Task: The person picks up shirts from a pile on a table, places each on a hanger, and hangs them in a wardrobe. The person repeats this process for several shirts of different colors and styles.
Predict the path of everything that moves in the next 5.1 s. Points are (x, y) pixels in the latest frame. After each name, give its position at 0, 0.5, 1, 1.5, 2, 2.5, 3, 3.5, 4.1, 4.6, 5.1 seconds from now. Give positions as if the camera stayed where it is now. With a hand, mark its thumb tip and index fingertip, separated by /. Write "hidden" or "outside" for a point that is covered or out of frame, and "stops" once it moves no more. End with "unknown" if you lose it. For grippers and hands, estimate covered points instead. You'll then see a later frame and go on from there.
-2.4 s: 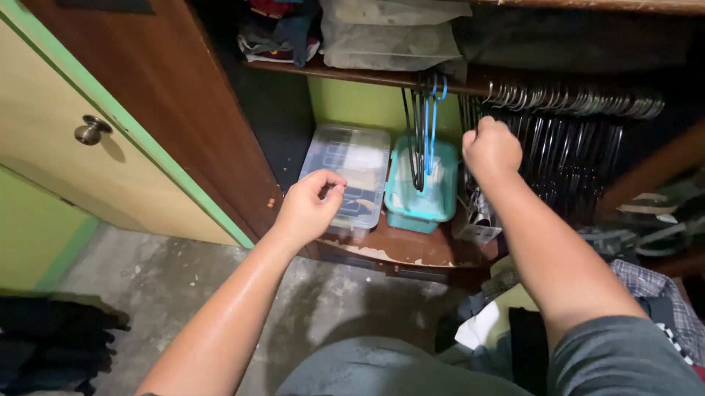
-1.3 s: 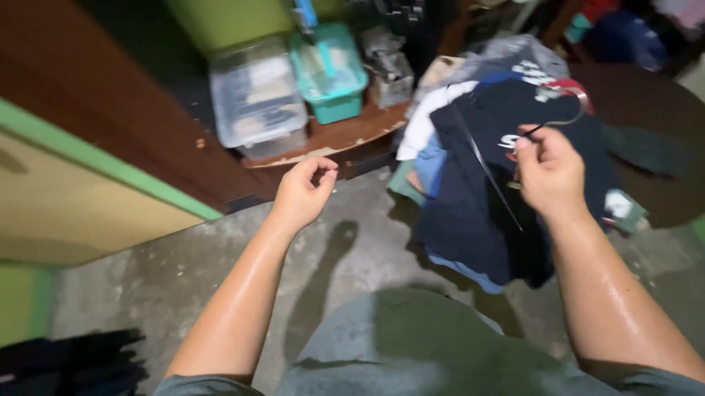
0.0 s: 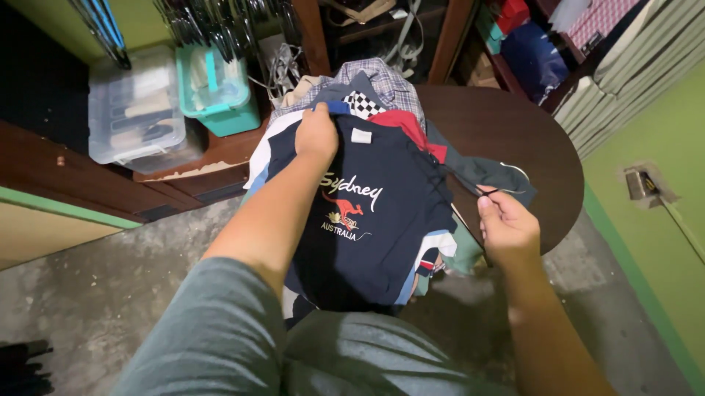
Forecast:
black wire hanger with silver hook: (485, 195) (379, 187) (340, 195) (334, 239) (55, 347) outside outside outside outside outside outside
navy Sydney T-shirt: (361, 215) (325, 233) (300, 280) (290, 306) (127, 380) outside outside outside outside outside outside
left hand: (326, 119)/(324, 110) (287, 148)/(274, 142) (327, 201)/(310, 180) (287, 253)/(273, 245) (37, 318)/(4, 310) outside outside outside (107, 389)/(123, 376) outside/(505, 389) outside
right hand: (482, 201)/(479, 188) (392, 189)/(388, 185) (344, 194)/(340, 187) (365, 224)/(338, 223) (223, 273)/(221, 258) (74, 358)/(79, 334) (49, 352)/(53, 334) (146, 378)/(148, 353) outside outside outside

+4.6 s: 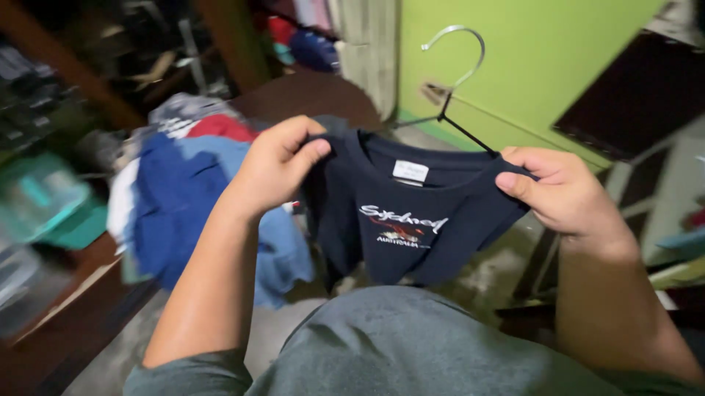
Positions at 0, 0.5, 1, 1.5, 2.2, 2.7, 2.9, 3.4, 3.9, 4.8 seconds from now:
black wire hanger with silver hook: (443, 118) (640, 88) (702, 69) outside outside outside outside hidden hidden hidden
navy Sydney T-shirt: (402, 215) (540, 160) (598, 122) (685, 127) outside outside outside outside outside hidden
left hand: (327, 146)/(325, 146) (505, 84)/(499, 80) (592, 86)/(586, 86) (694, 113)/outside outside outside outside outside outside (473, 48)/(478, 49)
right hand: (505, 183)/(498, 179) (622, 193)/(612, 180) (646, 172)/(640, 170) outside outside outside outside outside outside (534, 40)/(540, 23)

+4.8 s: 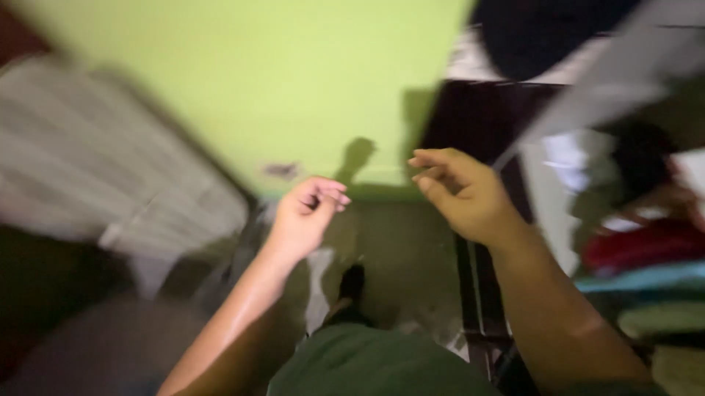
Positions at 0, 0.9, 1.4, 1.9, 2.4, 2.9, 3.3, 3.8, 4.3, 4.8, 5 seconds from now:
left hand: (335, 194)/(342, 189) outside outside outside outside outside outside outside outside outside outside
right hand: (422, 184)/(415, 156) outside outside outside outside outside outside outside outside outside outside

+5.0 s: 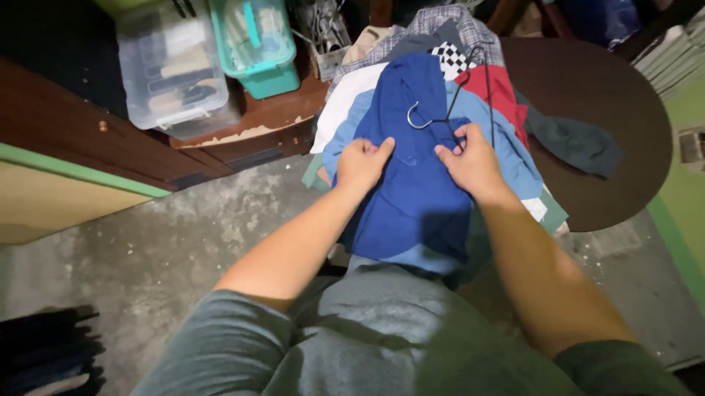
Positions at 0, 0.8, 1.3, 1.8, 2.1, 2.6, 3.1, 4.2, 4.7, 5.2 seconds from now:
royal blue long-sleeve shirt: (413, 165) (394, 181) (409, 185) (413, 187) (410, 186) (392, 178) (384, 185) (235, 238) (240, 222) (206, 202)
black wire hanger with silver hook: (448, 120) (450, 123) (451, 125) (451, 126) (451, 125) (454, 108) (490, 103) (264, 178) (276, 225) (250, 226)
left hand: (388, 142)/(374, 153) (287, 96)/(285, 97) (395, 176)/(406, 169) (398, 213)/(391, 193) (392, 194)/(389, 186) (274, 127)/(284, 135) (250, 159)/(246, 152) (211, 207)/(216, 196) (205, 174)/(210, 170) (205, 161)/(199, 159)
right hand: (436, 150)/(458, 136) (439, 153)/(460, 138) (448, 150)/(462, 140) (455, 148)/(461, 141) (450, 152)/(468, 139) (451, 133)/(476, 121) (459, 124)/(465, 122) (278, 222)/(283, 218) (275, 234)/(282, 232) (262, 241)/(262, 234)

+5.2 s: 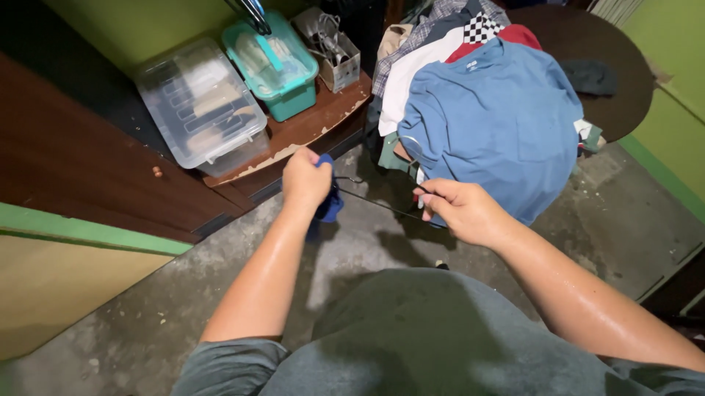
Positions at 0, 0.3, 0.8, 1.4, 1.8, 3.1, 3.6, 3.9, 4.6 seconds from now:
royal blue long-sleeve shirt: (327, 200) (347, 192) (551, 218) outside outside (568, 265) (666, 297) outside outside
black wire hanger with silver hook: (405, 192) (395, 190) (579, 184) outside outside (647, 205) outside outside outside
left hand: (323, 161)/(315, 162) (349, 169)/(343, 160) (550, 180)/(543, 165) outside outside (573, 187)/(580, 171) (663, 220)/(651, 205) outside outside
right hand: (426, 199)/(416, 197) (414, 201)/(405, 195) (587, 204)/(578, 193) outside outside (621, 250)/(647, 249) outside outside outside

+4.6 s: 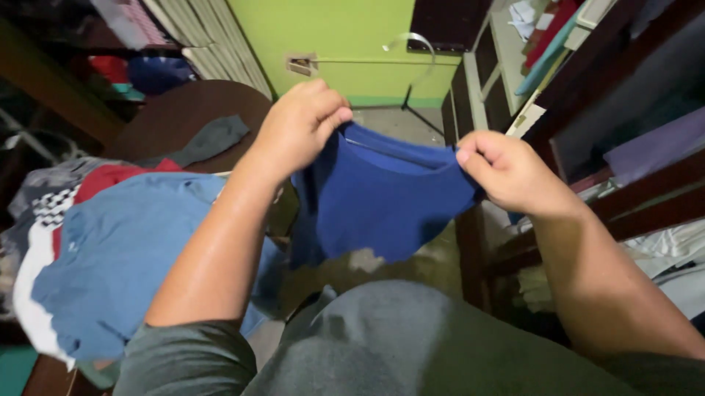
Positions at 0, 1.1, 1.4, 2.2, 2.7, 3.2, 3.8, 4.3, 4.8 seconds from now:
royal blue long-sleeve shirt: (380, 198) outside outside outside outside outside outside outside outside
black wire hanger with silver hook: (404, 107) outside outside outside outside outside outside outside outside
left hand: (349, 116)/(343, 113) outside (457, 2)/outside outside outside outside outside outside outside
right hand: (458, 156)/(456, 164) outside outside outside outside outside outside outside outside

